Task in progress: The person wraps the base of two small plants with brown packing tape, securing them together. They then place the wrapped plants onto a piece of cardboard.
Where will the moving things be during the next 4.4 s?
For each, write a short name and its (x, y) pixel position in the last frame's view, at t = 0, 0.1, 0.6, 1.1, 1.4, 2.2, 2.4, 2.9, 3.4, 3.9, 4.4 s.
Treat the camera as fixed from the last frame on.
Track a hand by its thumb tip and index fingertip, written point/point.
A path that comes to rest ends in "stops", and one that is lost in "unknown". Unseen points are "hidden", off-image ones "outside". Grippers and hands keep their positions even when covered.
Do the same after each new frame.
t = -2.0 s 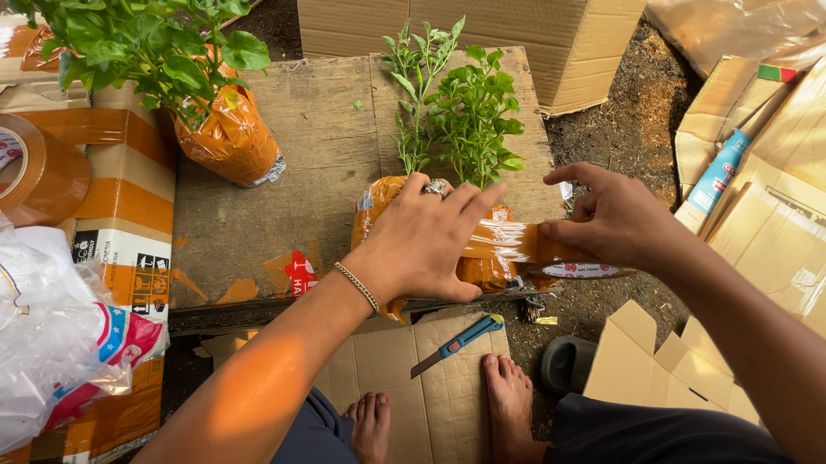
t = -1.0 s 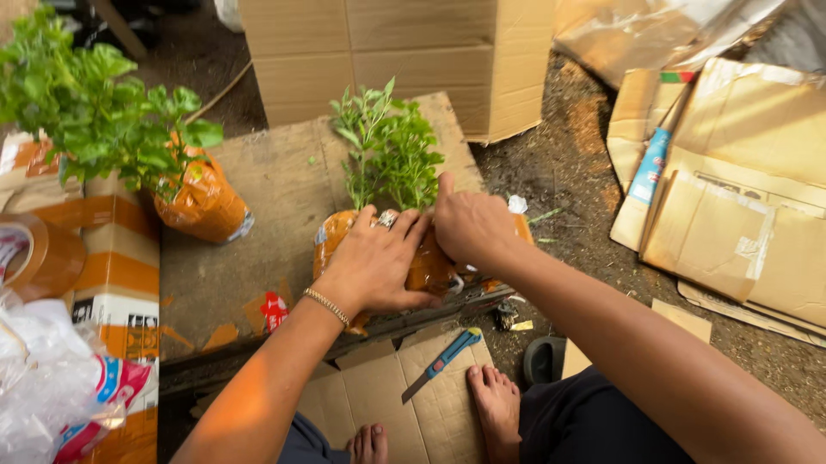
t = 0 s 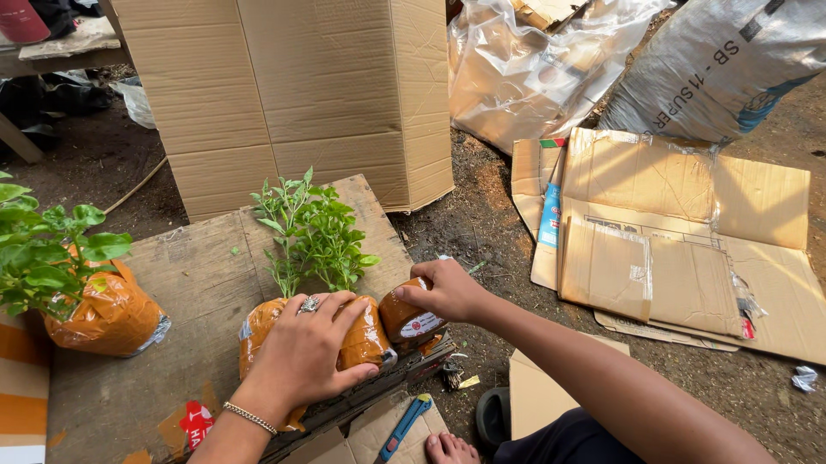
pair of small plants with tape-wrapped bases: (316, 299) (315, 298) (319, 302) (319, 314) (312, 312) (349, 268) (362, 257) (345, 278) (327, 320) (324, 307) (309, 337)
roll of brown packing tape: (412, 313) (411, 311) (409, 317) (414, 311) (408, 310) (443, 249) (452, 234) (341, 223) (315, 276) (332, 274) (329, 292)
left hand: (374, 372)/(362, 297) (375, 374)/(364, 298) (375, 387)/(370, 292) (286, 315)/(237, 337) (277, 317)/(265, 345) (285, 291)/(322, 285) (303, 285)/(346, 276) (292, 312)/(363, 296) (297, 365)/(328, 334) (294, 355)/(325, 367) (372, 370)/(247, 270)
right hand: (400, 293)/(420, 293) (400, 294)/(421, 296) (398, 299)/(418, 300) (403, 293)/(415, 293) (397, 291)/(406, 295) (429, 219)/(435, 234) (431, 201)/(444, 214) (261, 216)/(289, 166) (250, 287)/(259, 236) (281, 277)/(293, 231) (285, 297)/(298, 248)

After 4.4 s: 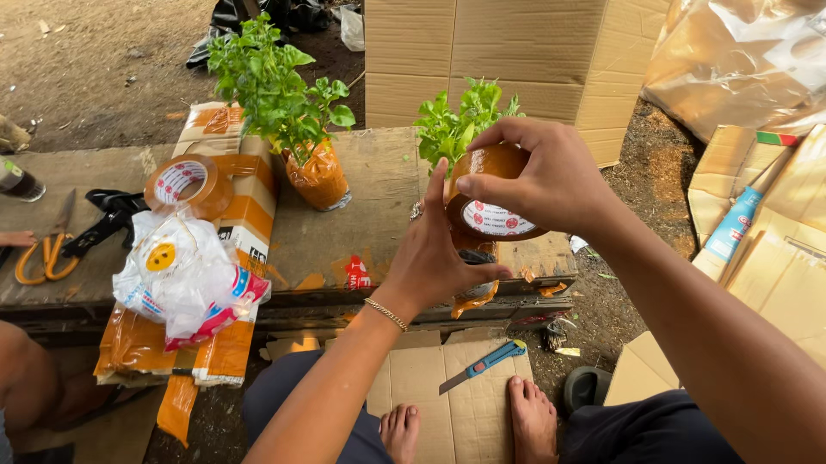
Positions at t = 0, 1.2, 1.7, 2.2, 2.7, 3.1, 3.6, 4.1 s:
pair of small plants with tape-wrapped bases: (465, 232) (477, 212) (474, 213) (479, 214) (474, 218) (472, 217) (450, 226) (438, 227)
roll of brown packing tape: (498, 196) (560, 234) (539, 256) (538, 268) (546, 261) (544, 264) (508, 260) (486, 260)
left hand: (507, 279)/(434, 163) (528, 300)/(500, 205) (517, 281)/(500, 214) (477, 234)/(454, 202) (504, 247)/(443, 215) (497, 241)/(431, 211) (434, 208)/(457, 230) (443, 220)/(438, 225)
right hand: (466, 186)/(481, 153) (539, 198)/(538, 193) (519, 230)/(520, 223) (519, 238)/(521, 248) (545, 257)/(532, 226) (533, 250)/(537, 261) (492, 213)/(530, 258) (460, 208)/(503, 252)

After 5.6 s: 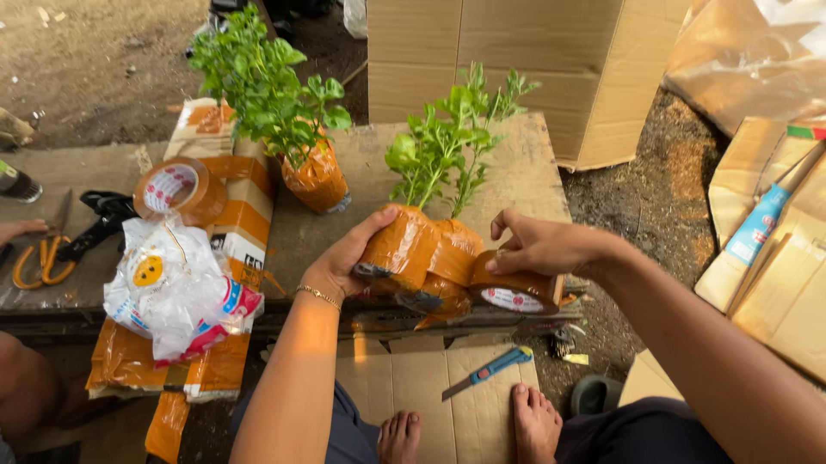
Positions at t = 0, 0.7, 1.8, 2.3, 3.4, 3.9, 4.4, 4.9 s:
pair of small plants with tape-wrapped bases: (426, 232) (473, 212) (447, 221) (447, 209) (456, 213) (456, 213) (460, 211) (442, 214)
roll of brown packing tape: (515, 284) (567, 243) (527, 239) (516, 241) (580, 264) (579, 266) (561, 272) (544, 241)
left hand: (390, 209)/(413, 222) (422, 197)/(451, 210) (413, 206)/(403, 232) (464, 293)/(458, 181) (470, 292)/(473, 202) (467, 294)/(473, 204) (475, 300)/(501, 232) (506, 298)/(535, 189)
right hand: (486, 265)/(498, 240) (522, 226)/(532, 198) (486, 213)/(497, 194) (471, 198)/(500, 186) (561, 233)/(576, 257) (556, 254)/(584, 265) (536, 251)/(564, 266) (521, 238)/(541, 233)

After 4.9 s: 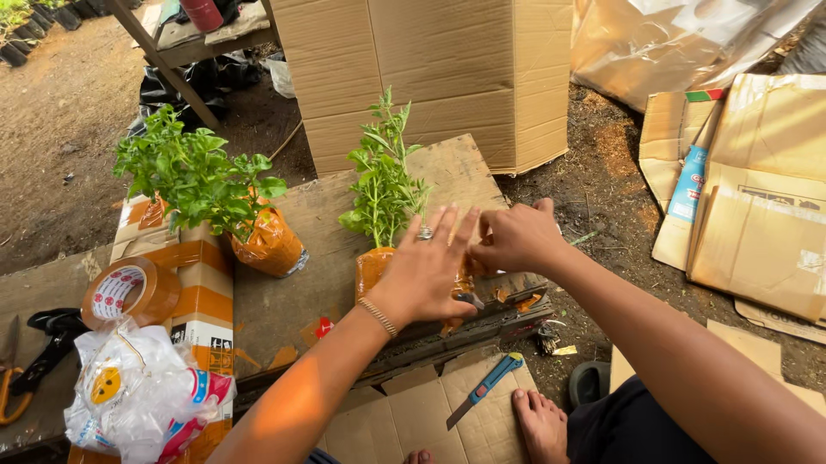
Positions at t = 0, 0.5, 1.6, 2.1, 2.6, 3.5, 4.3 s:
pair of small plants with tape-wrapped bases: (394, 251) (398, 253) (421, 251) (408, 220) (399, 228) (432, 228) (445, 241)
roll of brown packing tape: (497, 251) (496, 250) (423, 212) (464, 213) (467, 243) (460, 228) (498, 237)
left hand: (474, 315)/(471, 208) (452, 316)/(473, 215) (441, 293)/(420, 192) (439, 294)/(401, 196) (385, 244)/(384, 211) (402, 237)/(404, 232) (405, 213)/(378, 223)
right hand: (475, 253)/(493, 244) (493, 257)/(488, 226) (401, 191)/(433, 201) (441, 203)/(462, 205) (438, 231)/(466, 233) (454, 210)/(462, 224) (493, 223)/(513, 237)

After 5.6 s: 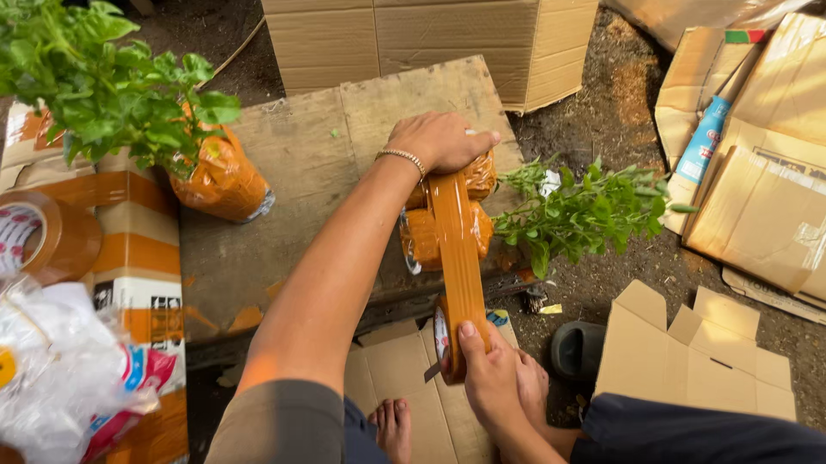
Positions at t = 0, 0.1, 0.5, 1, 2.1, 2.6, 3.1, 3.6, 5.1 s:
pair of small plants with tape-wrapped bases: (478, 213) (476, 210) (472, 198) (473, 206) (469, 170) (463, 177) (452, 143) (456, 151) (452, 174)
roll of brown packing tape: (454, 339) (452, 337) (459, 324) (470, 349) (505, 218) (472, 119) (468, 215) (469, 263) (470, 249)
left hand: (496, 138)/(459, 156) (494, 137)/(464, 148) (444, 194)/(471, 153) (452, 287)/(470, 233) (447, 209)/(454, 122) (431, 153)/(413, 110) (417, 124)/(408, 108) (414, 147)/(391, 104) (413, 114)/(408, 130)
right hand: (468, 324)/(454, 334) (465, 324)/(453, 333) (460, 302)/(453, 311) (473, 330)/(464, 337) (517, 183)/(490, 187) (500, 107)/(466, 120) (472, 172)/(458, 198) (469, 225)/(462, 246) (477, 236)/(465, 251)

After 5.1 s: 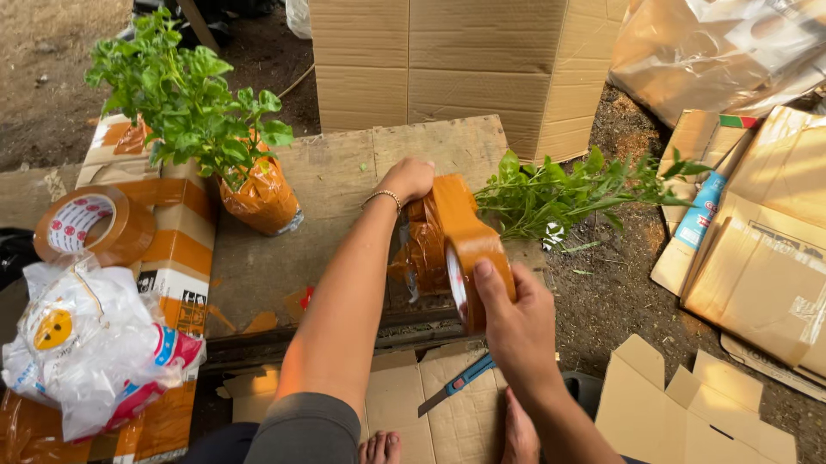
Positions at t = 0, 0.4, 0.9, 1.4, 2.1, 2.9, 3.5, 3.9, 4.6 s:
pair of small plants with tape-wrapped bases: (465, 217) (471, 224) (480, 244) (481, 248) (475, 238) (474, 239) (509, 251) (497, 220) (476, 200)
roll of brown packing tape: (476, 280) (484, 314) (488, 369) (477, 380) (472, 376) (472, 368) (526, 346) (518, 281) (500, 256)
left hand: (435, 161)/(429, 174) (463, 173)/(443, 182) (469, 187)/(454, 190) (471, 192)/(453, 194) (537, 266)/(476, 203) (445, 301)/(445, 244) (476, 297)/(468, 229) (464, 271)/(455, 195) (467, 261)/(430, 168)
right hand: (483, 268)/(471, 281) (493, 296)/(477, 306) (495, 343)/(483, 352) (489, 364)/(477, 369) (479, 355)/(468, 364) (478, 340)/(465, 349) (542, 320)/(522, 319) (535, 239)/(506, 239) (509, 207)/(486, 229)

